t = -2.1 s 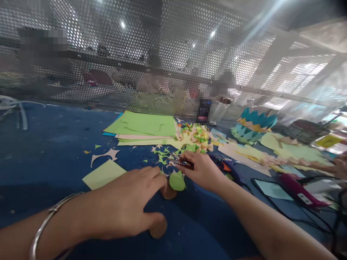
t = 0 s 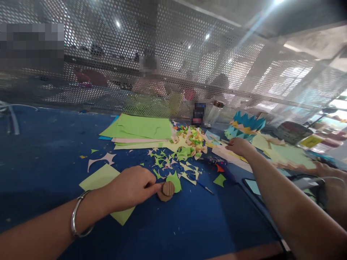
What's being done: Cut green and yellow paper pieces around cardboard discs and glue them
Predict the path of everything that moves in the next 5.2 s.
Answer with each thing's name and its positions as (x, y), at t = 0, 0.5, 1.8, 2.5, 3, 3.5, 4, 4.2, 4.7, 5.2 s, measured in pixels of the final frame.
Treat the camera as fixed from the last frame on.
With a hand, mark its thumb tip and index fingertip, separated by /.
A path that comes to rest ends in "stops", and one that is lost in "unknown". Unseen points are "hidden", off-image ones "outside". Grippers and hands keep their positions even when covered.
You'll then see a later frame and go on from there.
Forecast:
small cardboard disc: (169, 188) (169, 188) (169, 188) (168, 189) (164, 174) (166, 177) (165, 177) (165, 177) (161, 172) (158, 161)
small yellow paper piece: hidden hidden (153, 152) (145, 151) (156, 163) (157, 165) (157, 165) (157, 164) (154, 159) (154, 147)
small dark scissors: hidden hidden (166, 143) (170, 180) (175, 162) (174, 164) (174, 164) (174, 164) (175, 161) (170, 152)
left hand: (162, 185)/(141, 193) (160, 187)/(143, 193) (153, 152)/(149, 147) (152, 155)/(155, 156) (166, 166)/(168, 175) (167, 177)/(165, 183) (164, 178)/(162, 183) (165, 179)/(164, 183) (166, 173)/(168, 174) (162, 159)/(163, 158)
right hand: (225, 147)/(226, 144) (229, 145)/(230, 141) (160, 151)/(165, 155) (167, 193)/(170, 187) (163, 171)/(170, 170) (162, 172)/(169, 171) (160, 172)/(169, 171) (161, 173)/(169, 172) (162, 170)/(169, 164) (169, 159)/(171, 167)

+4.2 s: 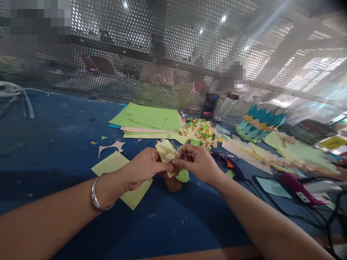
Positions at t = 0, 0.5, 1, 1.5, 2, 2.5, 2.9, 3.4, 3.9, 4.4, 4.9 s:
small cardboard disc: (175, 168) (172, 161) (169, 151) (169, 150) (170, 150) (168, 151) (167, 151) (166, 153) (163, 148) (169, 156) (167, 148)
small yellow paper piece: (167, 154) (165, 148) (165, 136) (164, 134) (165, 135) (167, 135) (169, 136) (170, 141) (166, 135) (174, 142) (175, 136)
small dark scissors: (184, 155) (186, 152) (181, 142) (180, 146) (180, 148) (180, 149) (179, 151) (178, 152) (176, 151) (182, 151) (183, 147)
left hand: (176, 169)/(175, 173) (177, 164)/(180, 165) (174, 149)/(173, 148) (173, 147)/(174, 146) (174, 148)/(176, 146) (173, 149)/(175, 148) (173, 150)/(174, 151) (171, 153)/(174, 152) (169, 147)/(170, 148) (175, 157)/(176, 158) (173, 147)/(172, 149)
right hand: (171, 163)/(179, 162) (173, 160)/(179, 155) (181, 149)/(182, 158) (181, 148)/(185, 162) (181, 148)/(187, 164) (181, 149)/(190, 165) (180, 150)/(190, 165) (178, 153)/(190, 167) (178, 153)/(190, 164) (173, 159)/(180, 160) (175, 154)/(180, 158)

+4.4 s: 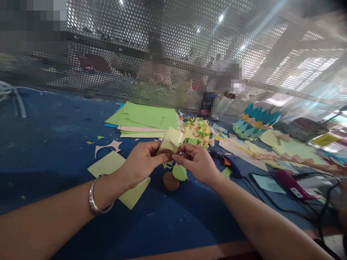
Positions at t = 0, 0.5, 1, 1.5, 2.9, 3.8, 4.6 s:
small cardboard disc: (166, 155) (164, 147) (160, 144) (167, 152) (164, 147) stops
small yellow paper piece: (171, 141) (172, 135) (167, 131) (177, 139) (175, 142) (177, 143) (179, 143)
left hand: (173, 156)/(173, 157) (171, 145)/(169, 147) (168, 142)/(166, 145) (174, 149)/(172, 153) (171, 148)/(169, 153) (173, 149)/(173, 151) (172, 148)/(173, 151)
right hand: (170, 158)/(177, 159) (173, 153)/(178, 157) (177, 148)/(177, 162) (176, 150)/(181, 164) (177, 150)/(184, 161) (178, 149)/(185, 161) (177, 149)/(183, 158)

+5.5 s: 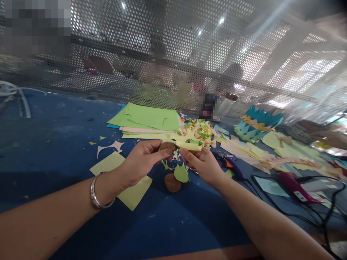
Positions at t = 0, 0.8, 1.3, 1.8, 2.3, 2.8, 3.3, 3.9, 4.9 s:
small cardboard disc: (168, 148) (168, 148) (156, 138) (169, 154) (171, 151) (164, 143) (171, 149) stops
small yellow paper piece: (181, 145) (180, 144) (160, 136) (167, 141) (174, 145) (159, 140) (166, 145) stops
small dark scissors: (179, 148) (179, 149) (182, 147) (188, 152) (188, 151) (177, 146) (180, 147) stops
left hand: (175, 150)/(173, 157) (175, 151)/(171, 159) (163, 140)/(160, 147) (177, 159)/(176, 165) (176, 152)/(173, 157) (170, 143)/(169, 145) (177, 150)/(174, 155) stops
right hand: (180, 150)/(185, 160) (180, 151)/(185, 164) (177, 155)/(189, 162) (175, 156)/(181, 157) (176, 153)/(181, 156) (180, 148)/(181, 161) stops

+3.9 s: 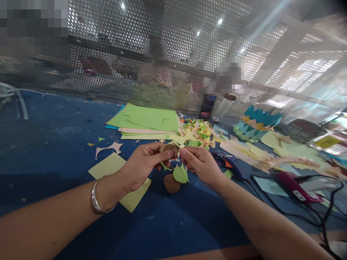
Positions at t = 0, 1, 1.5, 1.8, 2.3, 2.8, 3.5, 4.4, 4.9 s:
small dark scissors: (180, 147) (179, 149) (179, 150) (179, 150) (178, 151) (178, 150) (185, 152) (179, 151) (179, 151)
left hand: (176, 152)/(174, 156) (175, 152)/(172, 157) (175, 154)/(174, 158) (174, 154)/(173, 159) (172, 155)/(174, 159) (172, 158)/(172, 161) (174, 153)/(174, 157) stops
right hand: (180, 150)/(186, 164) (179, 151)/(189, 165) (179, 152)/(190, 165) (178, 153)/(190, 166) (177, 153)/(190, 166) (177, 152)/(184, 162) (176, 156)/(181, 159) (178, 154)/(184, 166) (178, 153)/(186, 167)

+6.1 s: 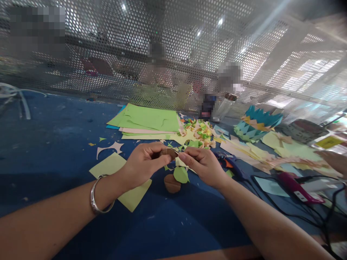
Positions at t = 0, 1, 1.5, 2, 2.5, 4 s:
small cardboard disc: (169, 154) (168, 156) (168, 157) (168, 159) (172, 173) hidden
small dark scissors: (179, 152) (179, 154) (178, 155) (178, 156) (183, 145) (190, 159)
left hand: (171, 156)/(167, 165) (168, 159)/(168, 165) (169, 161)/(165, 169) (169, 162)/(166, 168) (177, 181)/(179, 170) (182, 177)/(177, 175)
right hand: (179, 155)/(191, 167) (178, 157)/(191, 167) (178, 158)/(190, 170) (178, 158)/(190, 169) (183, 149)/(192, 160) (186, 161)/(198, 166)

